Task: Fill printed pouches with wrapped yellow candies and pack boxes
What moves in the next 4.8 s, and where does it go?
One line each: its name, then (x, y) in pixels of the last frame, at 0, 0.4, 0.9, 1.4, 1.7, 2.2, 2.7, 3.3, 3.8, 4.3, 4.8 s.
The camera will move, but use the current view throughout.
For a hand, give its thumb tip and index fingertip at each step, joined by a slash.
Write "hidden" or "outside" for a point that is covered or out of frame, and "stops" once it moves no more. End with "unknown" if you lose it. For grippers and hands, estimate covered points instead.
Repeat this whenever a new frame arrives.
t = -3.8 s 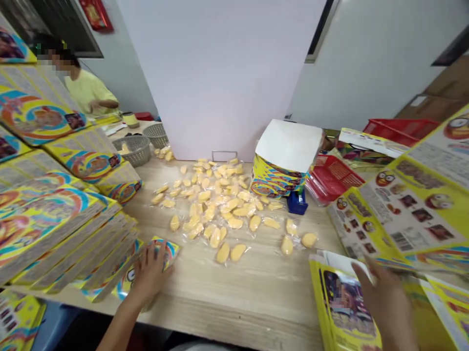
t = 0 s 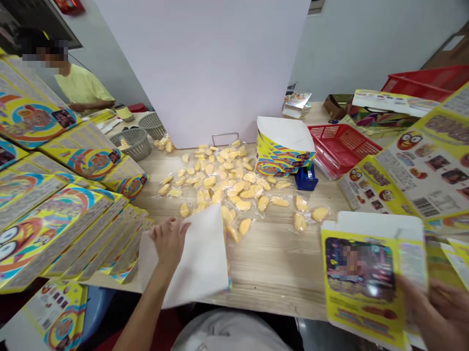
white-lined paper tray: (187, 258) (183, 249) (184, 255) stops
yellow printed carton with white flaps: hidden (283, 271) (271, 272) (314, 284) (277, 298) (273, 305) (285, 314) (284, 302) (288, 289) (287, 267) (289, 268)
left hand: (188, 222)/(181, 220) (197, 225)/(193, 211) (283, 251)/(272, 262) (267, 244)/(261, 220) (256, 252)/(253, 230) (249, 247)/(251, 246) (260, 261)/(259, 242) (251, 257)/(262, 256) (269, 267)/(264, 256) (265, 244)/(260, 242) (278, 236)/(277, 232)

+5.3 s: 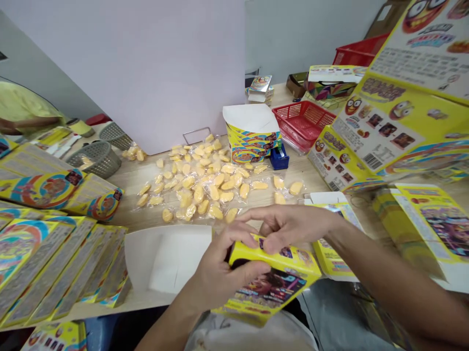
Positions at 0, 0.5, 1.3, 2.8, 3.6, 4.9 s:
white-lined paper tray: (167, 261) (170, 268) (109, 190) (128, 183) stops
yellow printed carton with white flaps: (265, 278) (269, 253) (258, 269) stops
bunch of wrapped yellow candies: hidden hidden hidden (246, 221) (269, 229) (268, 242)
wrapped yellow candies: hidden hidden hidden (191, 232) (212, 240) hidden
left hand: (261, 264)/(252, 247) (202, 251)/(204, 233) (159, 175)/(160, 171) (190, 224)/(207, 241) (205, 225)/(221, 245) (220, 190)/(217, 188)
right hand: (261, 254)/(229, 229) (260, 234)/(258, 225) (229, 222)/(224, 207) (233, 217)/(232, 234) (258, 218)/(264, 243) (263, 229)/(262, 217)

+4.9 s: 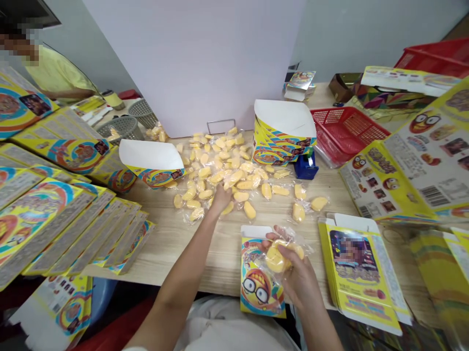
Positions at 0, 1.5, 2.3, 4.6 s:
bunch of wrapped yellow candies: (282, 256) (300, 256) (306, 262) hidden
right hand: (281, 242)/(279, 227) (303, 249)/(302, 230) (307, 260)/(295, 230) unknown

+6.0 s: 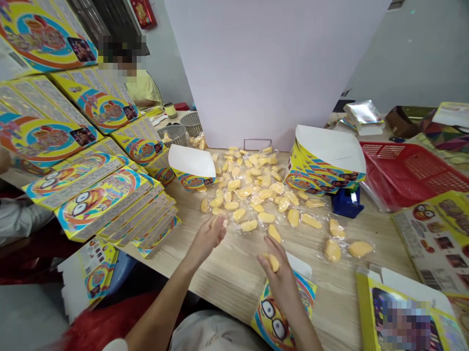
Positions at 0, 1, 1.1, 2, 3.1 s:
bunch of wrapped yellow candies: (273, 262) (321, 275) (322, 279) (320, 304) (318, 305)
bunch of wrapped yellow candies: (221, 222) (245, 262) (242, 268) (232, 263) (244, 267)
left hand: (223, 216)/(227, 228) (263, 272)/(257, 261) (258, 265)/(259, 255) (227, 265)/(241, 283) (252, 276)/(276, 258)
right hand: (258, 253)/(259, 238) (330, 257)/(307, 278) (327, 261)/(304, 286) (312, 289)/(296, 323) (376, 304)/(293, 273)

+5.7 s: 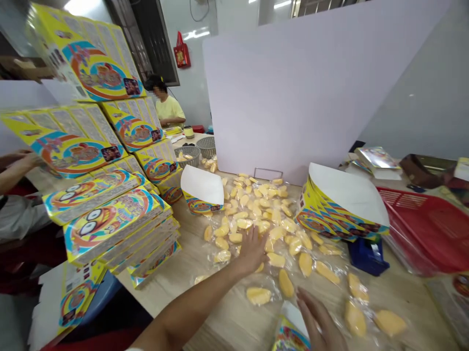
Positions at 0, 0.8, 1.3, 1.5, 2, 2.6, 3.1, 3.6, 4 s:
bunch of wrapped yellow candies: hidden (347, 339) outside outside outside outside outside outside outside
bunch of wrapped yellow candies: hidden hidden (265, 248) (289, 296) (287, 329) (288, 333) (277, 318) (272, 307) (266, 298)
left hand: (269, 259)/(268, 232) (256, 227)/(255, 221) (274, 230)/(278, 238) (289, 259)/(308, 287) (270, 285)/(302, 349) (301, 318)/(341, 322) (258, 276)/(281, 341) (276, 308)/(277, 297) (277, 286)/(277, 286)

